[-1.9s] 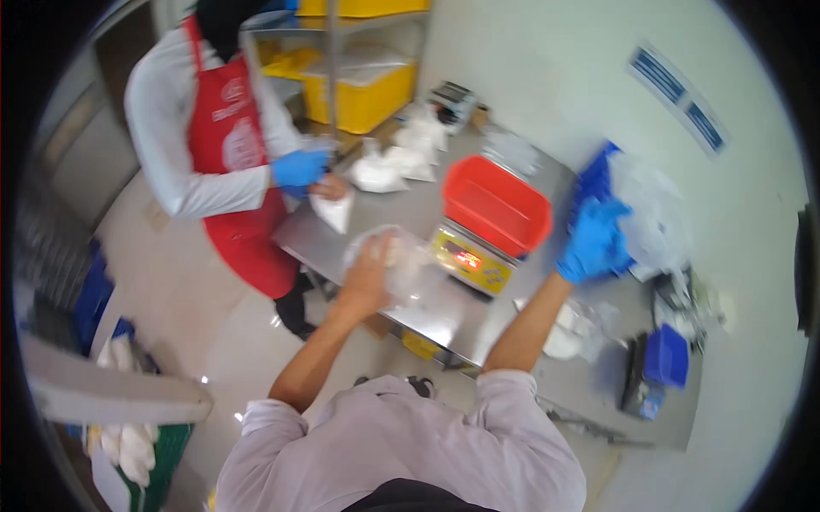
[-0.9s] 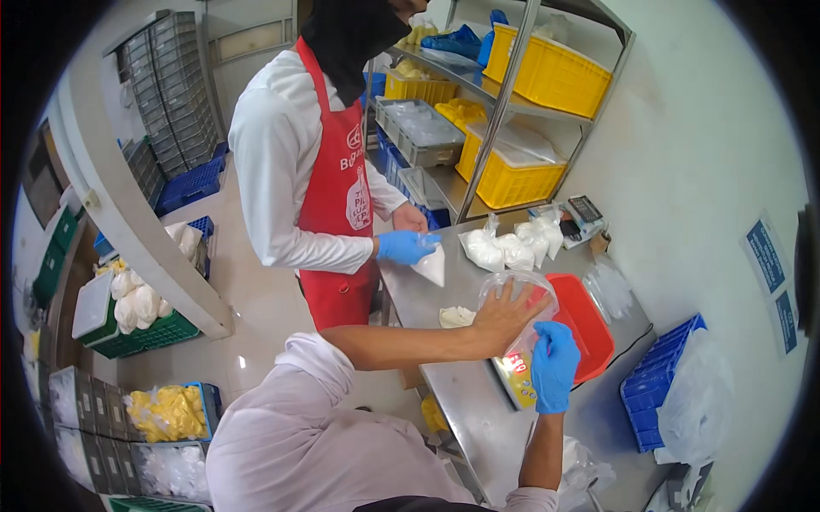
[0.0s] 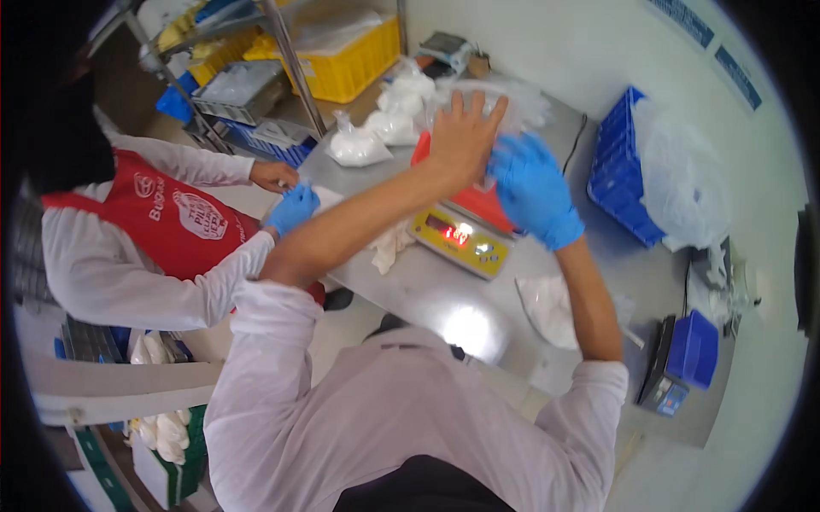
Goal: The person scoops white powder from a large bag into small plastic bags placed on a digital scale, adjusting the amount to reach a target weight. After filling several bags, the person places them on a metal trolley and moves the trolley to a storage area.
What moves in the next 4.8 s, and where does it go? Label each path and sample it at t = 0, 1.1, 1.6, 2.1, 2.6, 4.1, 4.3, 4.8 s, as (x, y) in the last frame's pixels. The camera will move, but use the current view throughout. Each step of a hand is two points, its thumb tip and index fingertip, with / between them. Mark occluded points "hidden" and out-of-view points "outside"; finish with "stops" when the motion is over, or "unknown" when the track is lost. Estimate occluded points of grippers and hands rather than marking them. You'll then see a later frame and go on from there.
clear plastic bag: (493, 115) (488, 169) (493, 208) stops
metal scoop: (597, 325) (597, 325) (597, 325) (597, 325) (597, 325) (588, 356) (588, 354) (590, 348)
knotted bag of white powder: (553, 310) (553, 310) (553, 310) (553, 310) (567, 357) (560, 349) (562, 341) (566, 340)
left hand: (478, 165)/(504, 102) (485, 176)/(491, 159) (443, 275)/(457, 276) (621, 377)/(620, 322) (589, 343)/(590, 336) (598, 322)/(591, 307) (604, 335)/(596, 315) (614, 315)/(612, 321)
right hand: (506, 179)/(492, 168) (493, 186)/(504, 174) (621, 388)/(644, 383) (607, 365)/(612, 360) (596, 352)/(595, 342) (586, 331)/(596, 328) (581, 313)/(590, 313) (600, 352)/(606, 358)

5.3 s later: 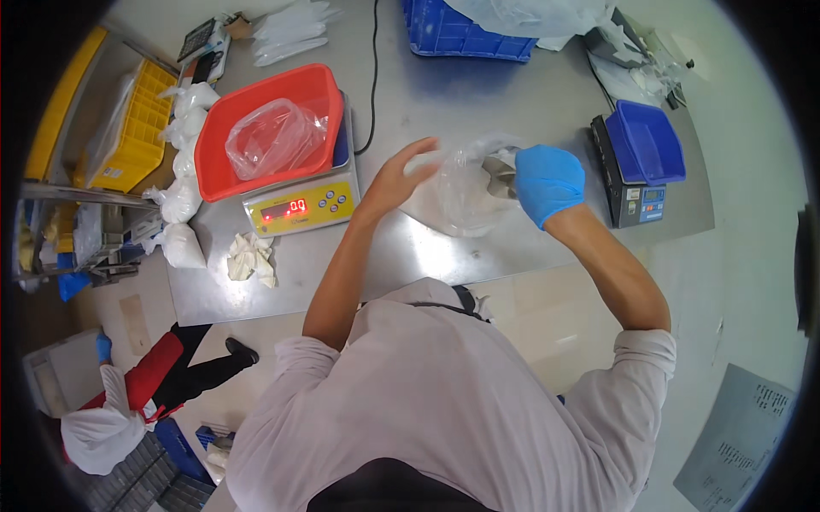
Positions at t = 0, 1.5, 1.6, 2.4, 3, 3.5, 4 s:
clear plastic bag: (275, 138) (275, 138) (275, 138) (275, 138) (275, 138) (227, 197) (188, 224)
metal scoop: (500, 177) (470, 188) (473, 189) (497, 178) (496, 150) (249, 207) (189, 202)
knotted bag of white powder: (461, 188) (457, 182) (458, 184) (441, 194) stops
left hand: (438, 171)/(434, 144) (412, 175)/(417, 167) (421, 174)/(426, 166) (448, 167)/(475, 125) (239, 173)/(237, 149) (193, 215)/(195, 194) (171, 240)/(171, 207)
right hand: (523, 174)/(527, 176) (505, 199)/(513, 218) (505, 198)/(513, 217) (546, 192)/(550, 212) (565, 176)/(588, 201) (260, 257)/(285, 270) (164, 219)/(175, 205)

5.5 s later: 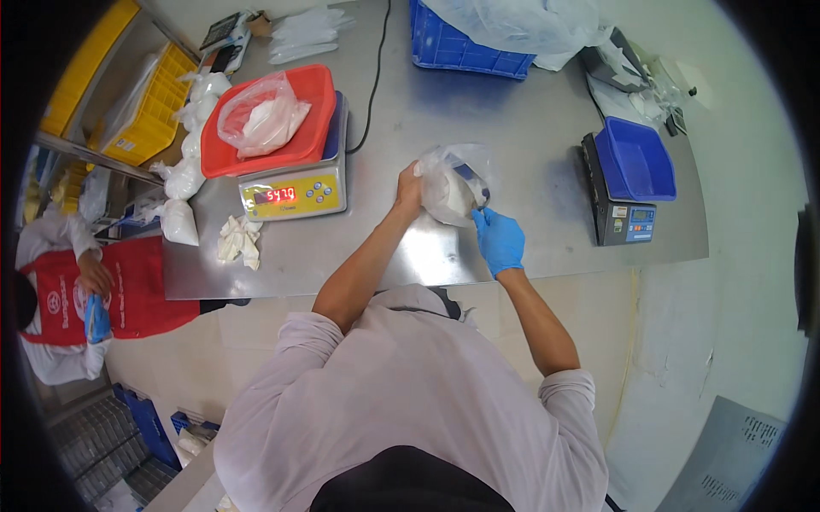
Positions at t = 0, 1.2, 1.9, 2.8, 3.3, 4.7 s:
clear plastic bag: (263, 118) (263, 118) (263, 118) (271, 129) (270, 141) (252, 142)
metal scoop: (466, 183) (440, 198) (462, 202) (315, 111) (244, 135) (252, 98)
knotted bag of white powder: (450, 186) (431, 193) (407, 187) (408, 204) stops
left hand: (434, 173)/(433, 160) (407, 170)/(414, 159) (423, 190)/(437, 164) (235, 122)/(228, 118) (241, 141)/(236, 134) (209, 129)/(212, 117)
right hand: (474, 212)/(484, 221) (467, 213)/(458, 227) (495, 226)/(497, 245) (374, 120)/(372, 151) (263, 107)/(285, 118) (272, 64)/(291, 64)

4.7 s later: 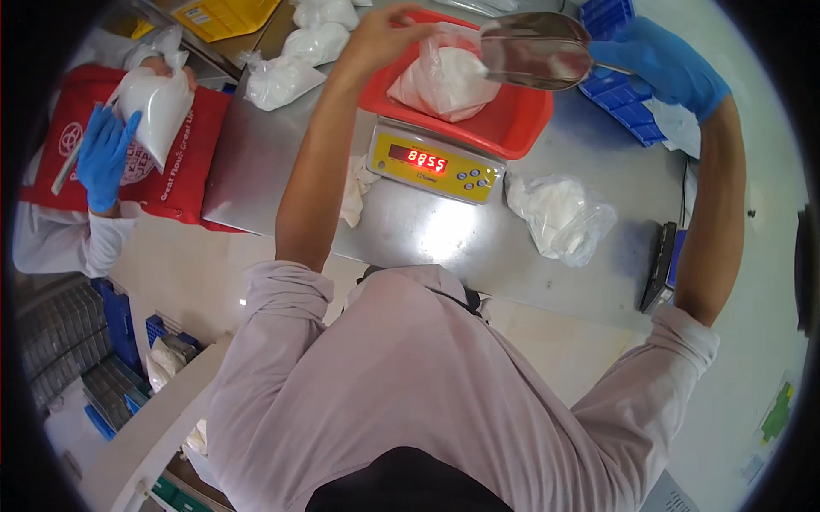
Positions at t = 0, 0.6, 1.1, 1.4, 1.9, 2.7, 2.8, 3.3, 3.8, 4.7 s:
clear plastic bag: (446, 74) (446, 74) (446, 74) (446, 74) (446, 74) (446, 74) (446, 74) (457, 71) (426, 34) (426, 34)
metal scoop: (538, 51) (613, 288) (591, 218) (585, 219) (577, 228) (621, 264) (631, 262) (539, 94) (497, 74) (495, 48)
knotted bag of white powder: (560, 216) (560, 216) (557, 206) (571, 208) (565, 208) (559, 196) stops
left hand: (416, 28)/(418, 16) (462, 253)/(467, 224) (523, 198)/(524, 172) (552, 207)/(559, 182) (535, 191)/(545, 164) (515, 200)/(519, 176) (502, 179)/(502, 162) (438, 76)/(425, 85) (375, 51)/(371, 69) (341, 59)/(346, 63)
right hand: (604, 56)/(608, 68) (638, 330)/(637, 344) (590, 250)/(592, 248) (579, 249)/(578, 250) (583, 257)/(569, 257) (634, 310)/(623, 316) (646, 309)/(636, 317) (599, 139)/(583, 150) (563, 104)/(551, 117) (560, 69)/(551, 78)

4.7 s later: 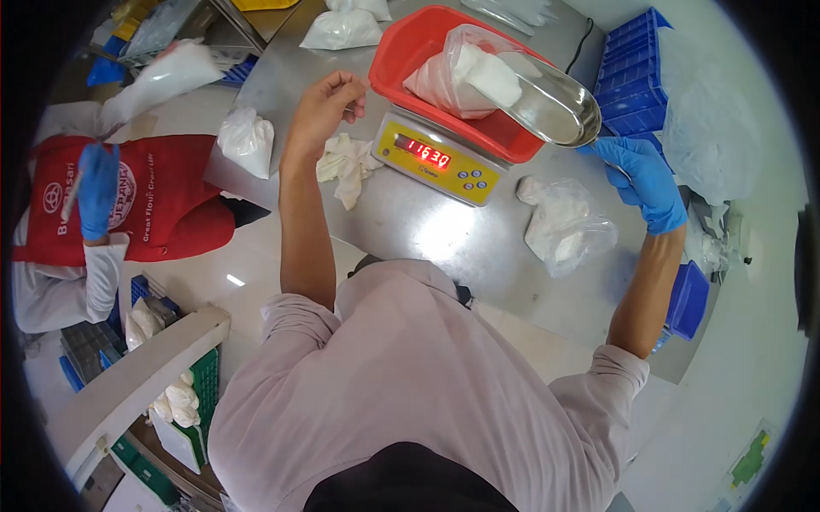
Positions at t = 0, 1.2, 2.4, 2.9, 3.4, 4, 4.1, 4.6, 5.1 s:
clear plastic bag: (454, 77) (454, 77) (454, 77) (454, 77) (454, 77) (454, 77) (454, 77) (454, 77) (491, 83)
metal scoop: (538, 100) (563, 125) (570, 126) (568, 122) (566, 121) (564, 121) (564, 121) (568, 125) (611, 189)
left hand: (360, 85)/(365, 89) (349, 108)/(355, 110) (407, 41)/(464, 27) (397, 62)/(461, 40) (455, 79)/(509, 71) (419, 66)/(487, 48) (426, 68)/(493, 51) (466, 72)/(525, 56) (471, 53)/(424, 12)
right hand: (603, 146)/(590, 149) (619, 192)/(599, 189) (620, 195)/(602, 190) (618, 192)/(601, 187) (615, 190)/(599, 187) (614, 188)/(597, 184) (614, 186)/(598, 183) (616, 193)/(599, 188) (626, 262)/(622, 277)

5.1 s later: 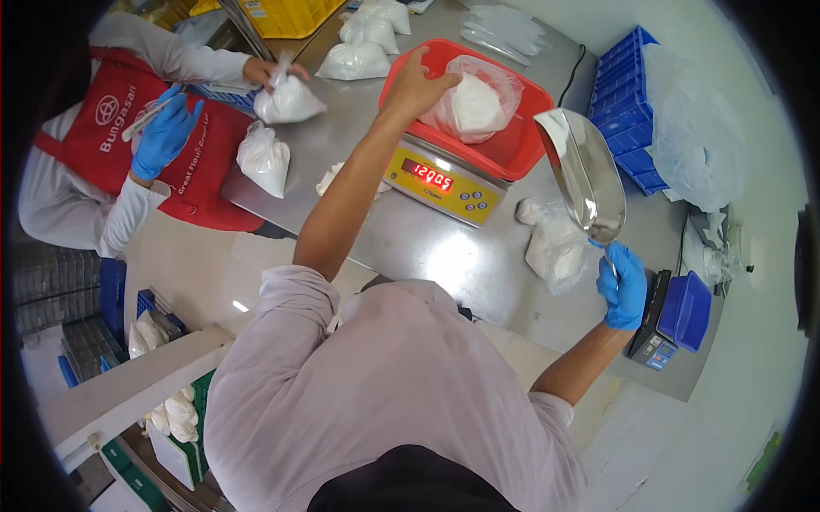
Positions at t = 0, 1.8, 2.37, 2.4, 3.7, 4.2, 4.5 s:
clear plastic bag: (473, 101) (347, 48) (334, 70) stops
metal scoop: (584, 177) (568, 255) stops
clear plastic bag: hidden (496, 45) (492, 38) (494, 39) (559, 164) (542, 100) (494, 85)
left hand: (455, 77)/(418, 48) (316, 14)/(312, 11) (463, 43)/(469, 34) (466, 41)/(471, 32) (507, 172)/(506, 133) (475, 93)/(473, 93) (470, 80)/(466, 73)
right hand: (612, 245)/(610, 260) (580, 289)/(567, 293) (592, 348)/(582, 351) (596, 354)/(588, 358) (562, 122)/(552, 103) (507, 120)/(527, 88) (497, 111)/(506, 96)

